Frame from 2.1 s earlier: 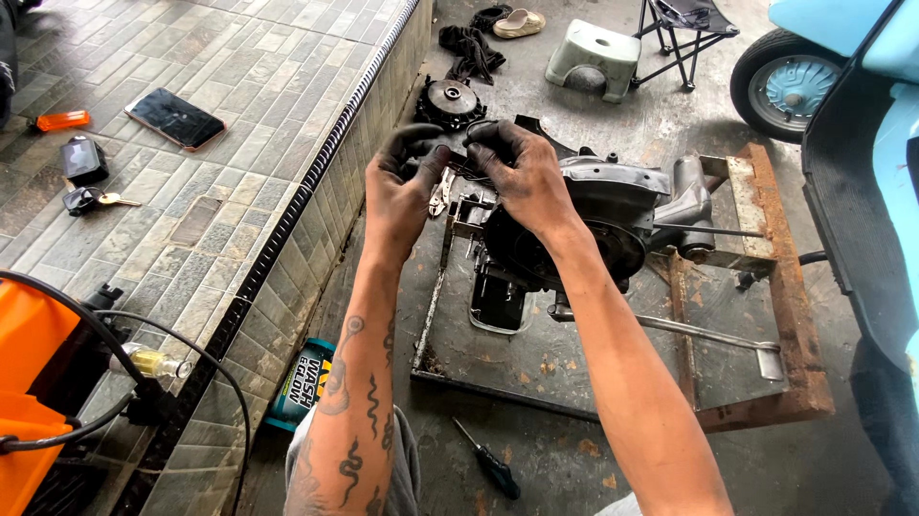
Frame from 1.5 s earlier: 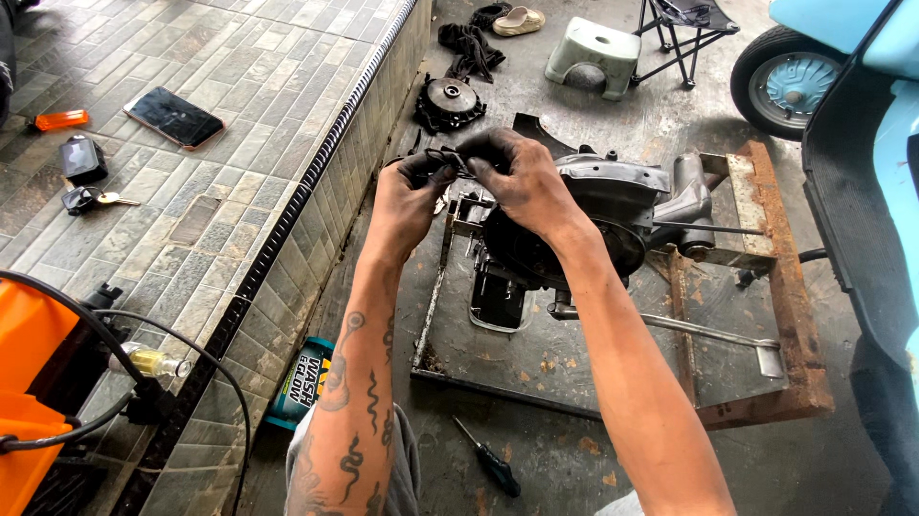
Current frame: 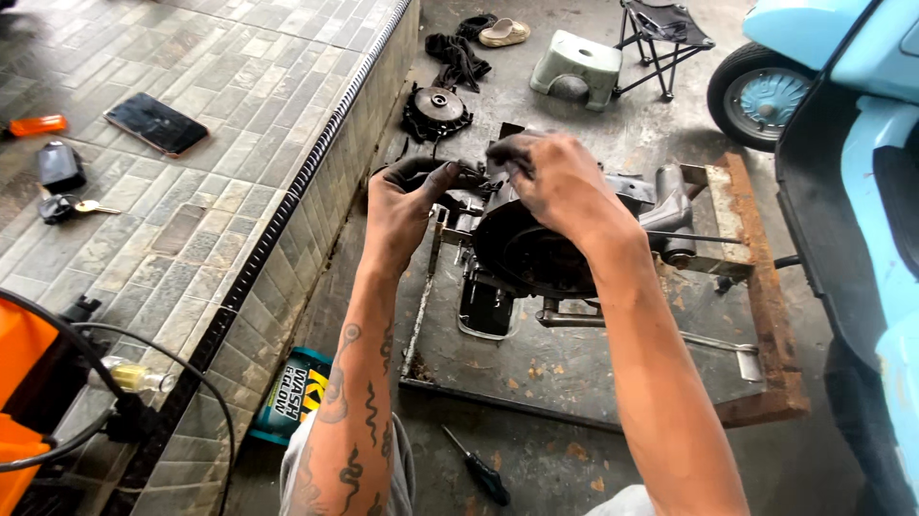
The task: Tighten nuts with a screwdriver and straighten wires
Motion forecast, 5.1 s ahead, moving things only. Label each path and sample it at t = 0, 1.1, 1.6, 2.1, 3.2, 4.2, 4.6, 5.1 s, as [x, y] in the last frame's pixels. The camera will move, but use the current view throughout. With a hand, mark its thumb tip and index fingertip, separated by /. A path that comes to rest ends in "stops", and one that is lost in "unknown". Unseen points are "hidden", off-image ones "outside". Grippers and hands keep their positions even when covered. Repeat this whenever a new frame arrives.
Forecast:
bundle of thin black wires: [464, 172] [463, 172] [492, 162] [484, 165] [468, 166] [482, 168] [464, 177] [468, 175]
left hand: [463, 165]/[460, 160] [460, 171]/[456, 185] [497, 191]/[487, 179] [484, 186]/[485, 177] [486, 157]/[483, 170] [484, 166]/[484, 160] [454, 160]/[474, 166] [479, 165]/[480, 160]
right hand: [506, 177]/[497, 170] [495, 187]/[491, 173] [495, 163]/[490, 161] [500, 173]/[491, 171] [498, 182]/[495, 165] [496, 174]/[499, 170] [502, 145]/[501, 140] [492, 155]/[486, 144]

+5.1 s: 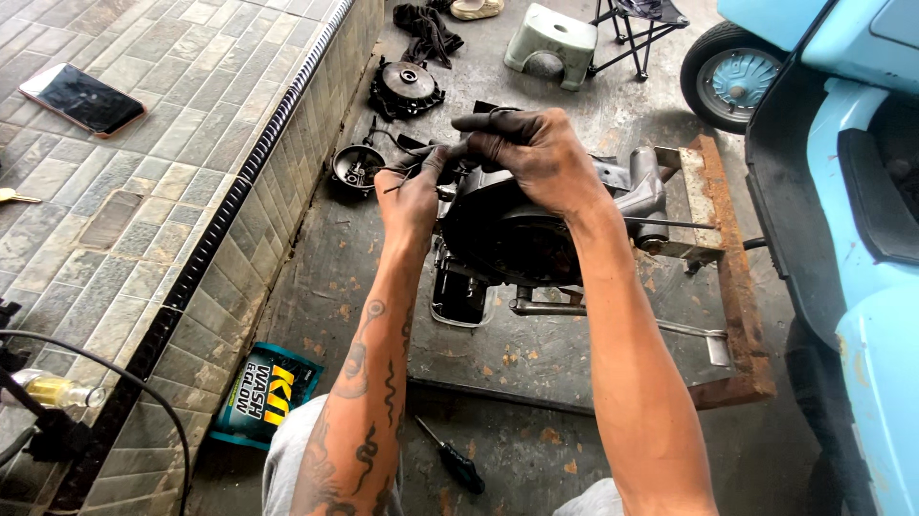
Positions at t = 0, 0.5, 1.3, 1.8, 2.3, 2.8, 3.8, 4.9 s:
bundle of thin black wires: [434, 158] [440, 149] [416, 154] [416, 167] [412, 160] [411, 171] [417, 170] [424, 181]
left hand: [447, 147]/[448, 141] [486, 165]/[482, 161] [405, 134]/[406, 138] [388, 162]/[390, 159] [382, 139]/[389, 143] [386, 201]/[403, 157] [374, 193]/[392, 185] [406, 177]/[405, 143]
right hand: [458, 137]/[451, 124] [465, 154]/[428, 137] [494, 119]/[474, 101] [493, 119]/[471, 108] [457, 180]/[462, 176] [454, 178]/[459, 177] [461, 177]/[465, 173] [451, 187]/[459, 176]

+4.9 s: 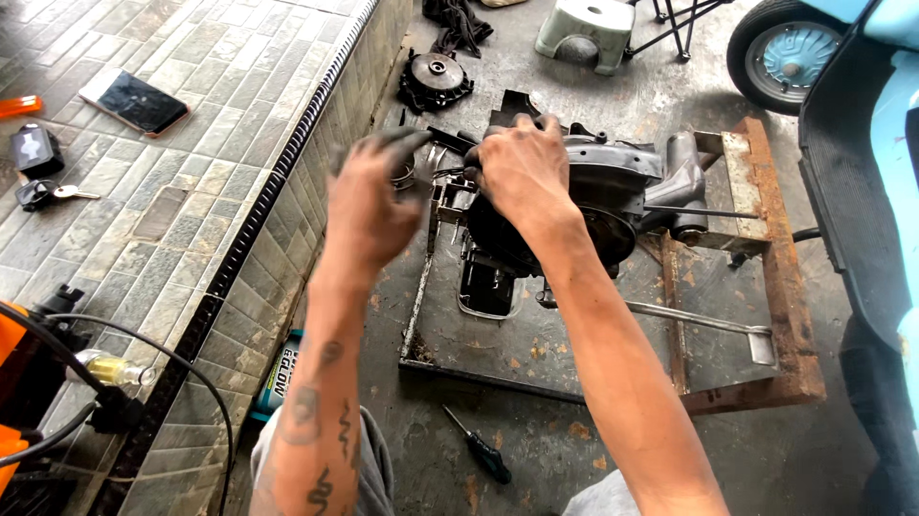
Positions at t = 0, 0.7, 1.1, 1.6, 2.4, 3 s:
bundle of thin black wires: [451, 172] [443, 183] [439, 183] [461, 186] [451, 188] [448, 193]
left hand: [432, 168]/[431, 133] [415, 201]/[427, 224] [400, 231]/[424, 205] [441, 217]/[443, 193] [440, 210]/[448, 217] [435, 227]/[424, 253]

